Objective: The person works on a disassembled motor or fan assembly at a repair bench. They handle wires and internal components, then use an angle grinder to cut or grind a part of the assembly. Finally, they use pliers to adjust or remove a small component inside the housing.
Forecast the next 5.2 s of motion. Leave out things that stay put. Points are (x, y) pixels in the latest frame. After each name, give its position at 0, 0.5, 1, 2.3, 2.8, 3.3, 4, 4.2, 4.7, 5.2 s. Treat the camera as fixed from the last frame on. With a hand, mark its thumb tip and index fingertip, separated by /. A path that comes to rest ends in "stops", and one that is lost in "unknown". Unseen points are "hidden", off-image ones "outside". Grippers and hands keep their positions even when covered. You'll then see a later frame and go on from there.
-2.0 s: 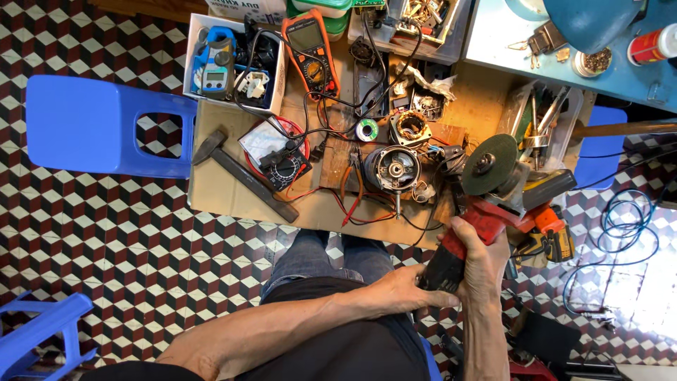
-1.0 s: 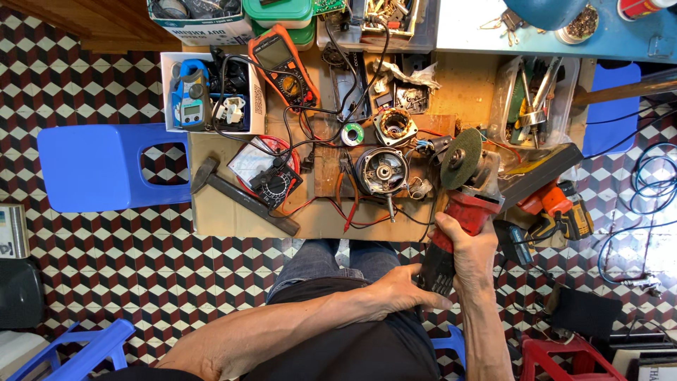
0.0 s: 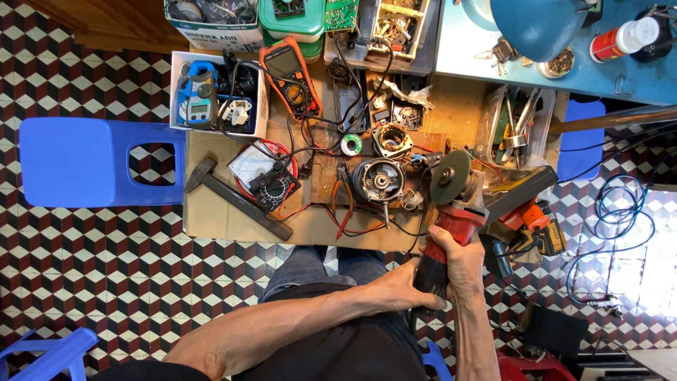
red and black angle grinder: (454, 226) (448, 223) (426, 218) (421, 212) stops
left hand: (441, 308)/(437, 279) (426, 294)/(413, 264) (380, 201)/(370, 152) stops
right hand: (434, 228)/(443, 224) (421, 229)/(441, 218) (403, 228)/(421, 217) (400, 226)/(418, 214) stops

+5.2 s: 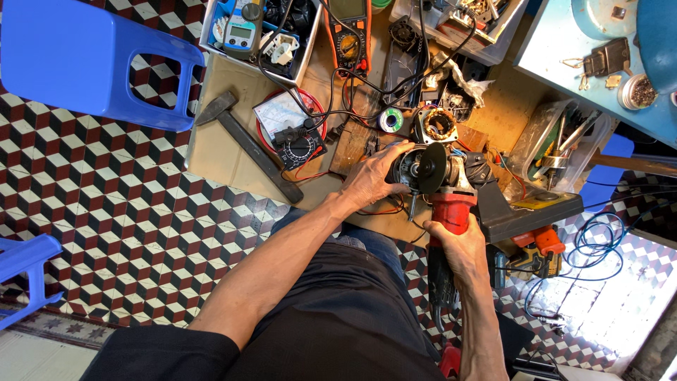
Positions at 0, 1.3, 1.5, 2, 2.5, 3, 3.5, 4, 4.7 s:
red and black angle grinder: (452, 213) (451, 211) (452, 213) (452, 212) (451, 212) (450, 211) (450, 213) (451, 213) (459, 227)

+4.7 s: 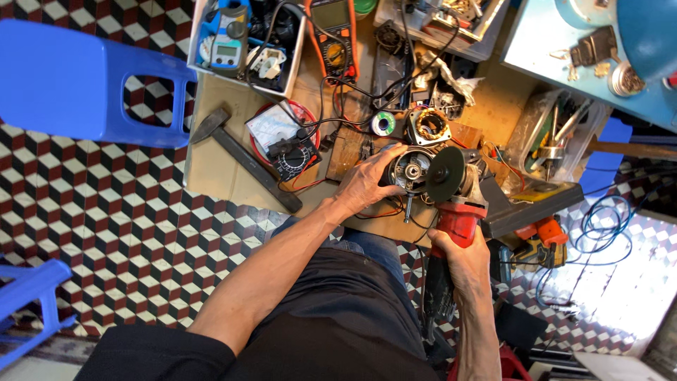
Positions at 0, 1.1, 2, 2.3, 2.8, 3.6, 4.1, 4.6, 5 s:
red and black angle grinder: (458, 223) (443, 221) stops
right hand: (434, 232)/(447, 224) (421, 231)/(436, 223) stops

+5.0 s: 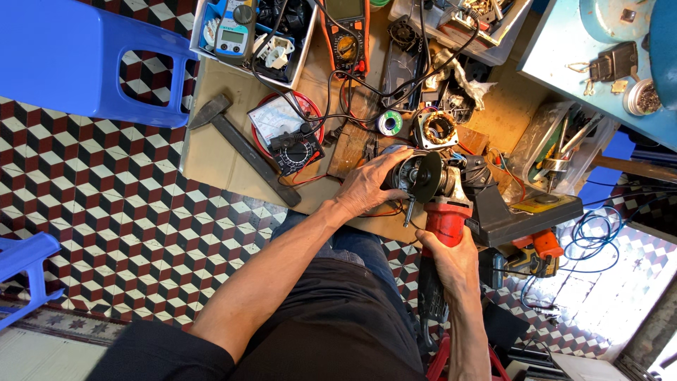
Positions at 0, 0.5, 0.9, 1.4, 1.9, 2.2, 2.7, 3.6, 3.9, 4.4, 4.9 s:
red and black angle grinder: (445, 223) (445, 224) (444, 225) (443, 224) (445, 222) (445, 223) (443, 225) (456, 238) (455, 236) (457, 237) (458, 244)
left hand: (407, 198)/(411, 149) (407, 198)/(410, 150) (406, 197)/(410, 149) (407, 197)/(410, 149) (407, 197)/(411, 149) (407, 197)/(410, 149) (407, 198)/(409, 150) (401, 197)/(406, 151) (400, 197)/(405, 151) (396, 199)/(405, 151) (383, 195)/(421, 155)
right hand: (421, 235)/(440, 228) (419, 235)/(440, 228) (419, 235)/(441, 228) (419, 236)/(442, 229) (420, 234)/(439, 227) (420, 234)/(441, 227) (419, 236)/(442, 229) (430, 244)/(447, 237) (430, 243)/(448, 234) (431, 244)/(448, 235) (436, 246)/(449, 239)

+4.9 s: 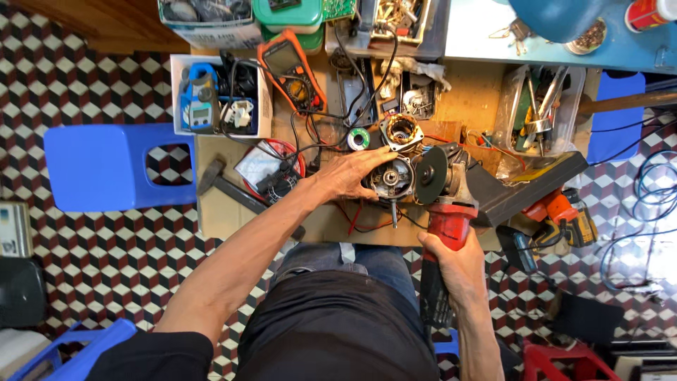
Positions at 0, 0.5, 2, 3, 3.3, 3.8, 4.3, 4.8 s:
red and black angle grinder: (449, 225) (424, 253) (414, 249) (414, 250) (410, 248) stops
round metal motor housing: (390, 177) (397, 182) (397, 191) stops
left hand: (372, 201)/(393, 154) (386, 203)/(396, 159) (380, 215)/(402, 170) stops
right hand: (424, 233)/(441, 224) (397, 254)/(413, 251) (386, 248)/(408, 252) (387, 249)/(408, 251) (384, 247)/(404, 251) stops

